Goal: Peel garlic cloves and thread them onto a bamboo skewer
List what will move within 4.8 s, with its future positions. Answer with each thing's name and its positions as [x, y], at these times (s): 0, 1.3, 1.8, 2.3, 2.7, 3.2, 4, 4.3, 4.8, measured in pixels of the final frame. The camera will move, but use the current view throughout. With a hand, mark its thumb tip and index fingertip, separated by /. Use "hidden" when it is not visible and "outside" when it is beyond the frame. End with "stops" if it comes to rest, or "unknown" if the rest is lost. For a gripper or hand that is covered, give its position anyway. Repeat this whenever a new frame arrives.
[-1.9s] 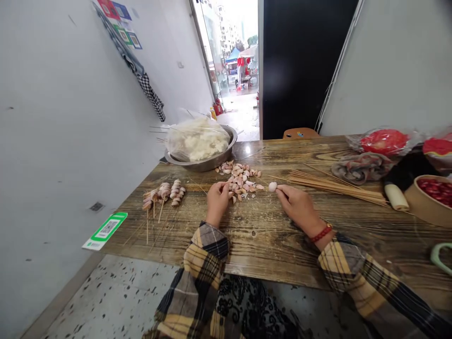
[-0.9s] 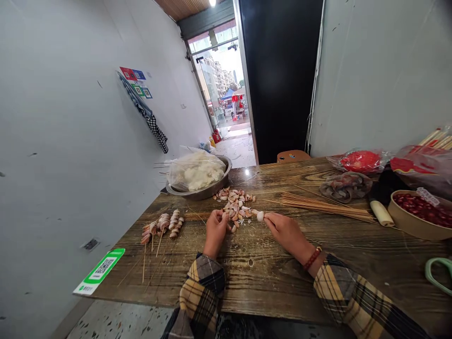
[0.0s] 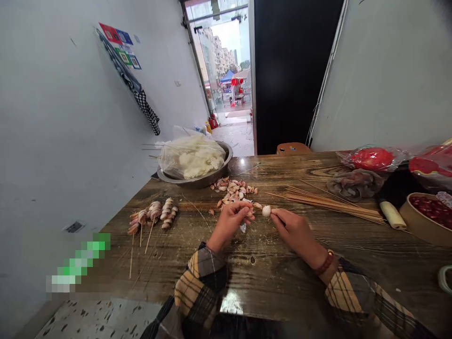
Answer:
left hand: [253, 209]/[254, 207] [245, 201]/[250, 209] [243, 202]/[248, 206] [246, 204]/[248, 204] [246, 203]/[247, 202] [244, 204]/[247, 196] [249, 204]/[251, 204] stops

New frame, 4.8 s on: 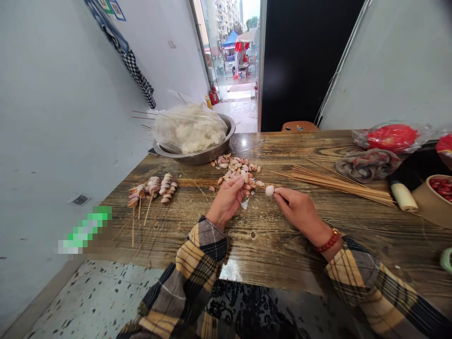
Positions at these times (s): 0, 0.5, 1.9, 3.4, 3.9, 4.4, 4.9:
bamboo skewer with threaded pieces: [270, 190] [269, 191] [268, 192] [267, 192] [266, 191] [264, 187] [261, 184]
pinkish-white clove piece: [245, 177] [246, 177] [245, 177] [246, 178] [248, 180] [259, 183] [257, 181]
left hand: [247, 178]/[252, 177] [247, 177]/[251, 176] [244, 178]/[246, 175] [248, 178]/[250, 177] [249, 178]/[249, 177] [261, 182]/[263, 181] [261, 182]/[264, 184]
right hand: [275, 196]/[270, 197] [275, 197]/[271, 198] [273, 198]/[269, 200] [272, 197]/[270, 203] [272, 196]/[270, 202] [269, 193]/[265, 198] [267, 193]/[259, 195]

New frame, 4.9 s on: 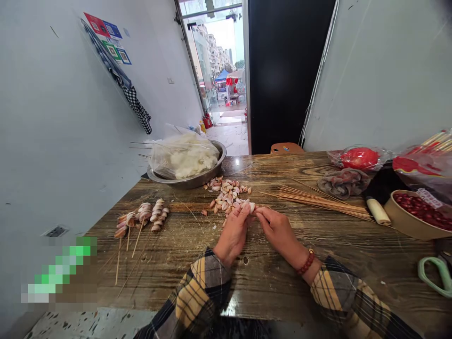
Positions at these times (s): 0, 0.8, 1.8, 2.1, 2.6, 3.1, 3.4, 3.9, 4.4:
bamboo skewer with threaded pieces: [252, 207] [254, 212] [264, 207] [262, 208] [262, 210] [259, 211] stops
pinkish-white clove piece: [248, 204] [248, 208] [259, 204] [257, 206] [258, 207] [255, 208] stops
left hand: [251, 206]/[254, 206] [247, 205]/[252, 207] [226, 202]/[227, 205] [233, 213]/[233, 215] [229, 203]/[230, 205] [233, 203]/[229, 200] [232, 201]/[231, 197] [229, 199]/[232, 201] [233, 202]/[236, 197]
right hand: [257, 215]/[251, 218] [258, 218]/[253, 219] [268, 212]/[266, 211] [267, 214]/[261, 213] [267, 218]/[263, 214] [264, 217]/[259, 215] stops

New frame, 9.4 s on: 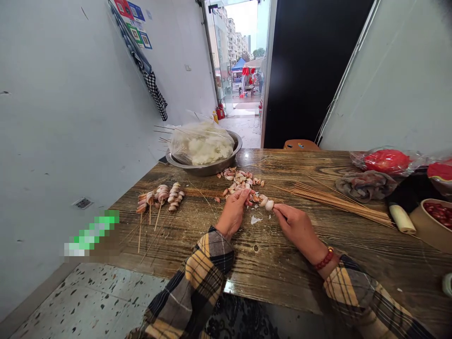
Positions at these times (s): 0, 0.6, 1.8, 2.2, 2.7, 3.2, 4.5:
left hand: [250, 189]/[254, 197] [254, 190]/[260, 195] [263, 196]/[265, 197] [268, 200]/[266, 198] [259, 193]/[264, 194] [259, 196]/[263, 196] [244, 186]/[252, 186]
right hand: [274, 211]/[269, 210] [275, 210]/[270, 212] [272, 208]/[266, 208] [273, 210]/[264, 207] [270, 208]/[264, 208] [266, 208]/[259, 205] [270, 207]/[266, 204]

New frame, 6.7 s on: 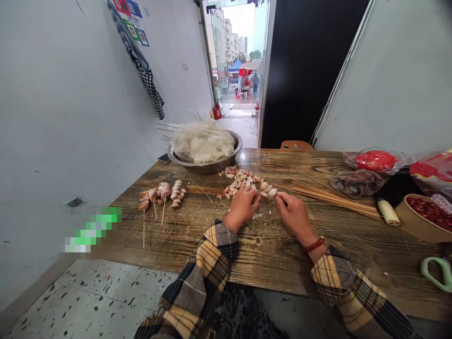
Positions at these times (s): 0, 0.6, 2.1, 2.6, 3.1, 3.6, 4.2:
bamboo skewer with threaded pieces: [271, 192] [266, 195] [267, 195] [267, 195] [267, 195] [265, 197] [264, 198]
pinkish-white clove piece: [264, 186] [258, 190] [259, 189] [259, 190] [259, 190] [258, 193] [256, 195]
pinkish-white clove piece: [253, 189] [245, 184] [243, 186] [245, 186] [240, 186] [241, 189] [244, 187]
left hand: [258, 197]/[259, 200] [248, 184]/[249, 185] [248, 186]/[246, 187] [250, 185]/[248, 186] [242, 181]/[244, 186] [241, 184]/[242, 181] [241, 183]/[243, 182]
right hand: [276, 197]/[271, 197] [272, 200]/[267, 198] [272, 200]/[266, 199] [272, 200]/[266, 201] [272, 201]/[266, 201] [270, 202]/[265, 202] [269, 204]/[265, 208]

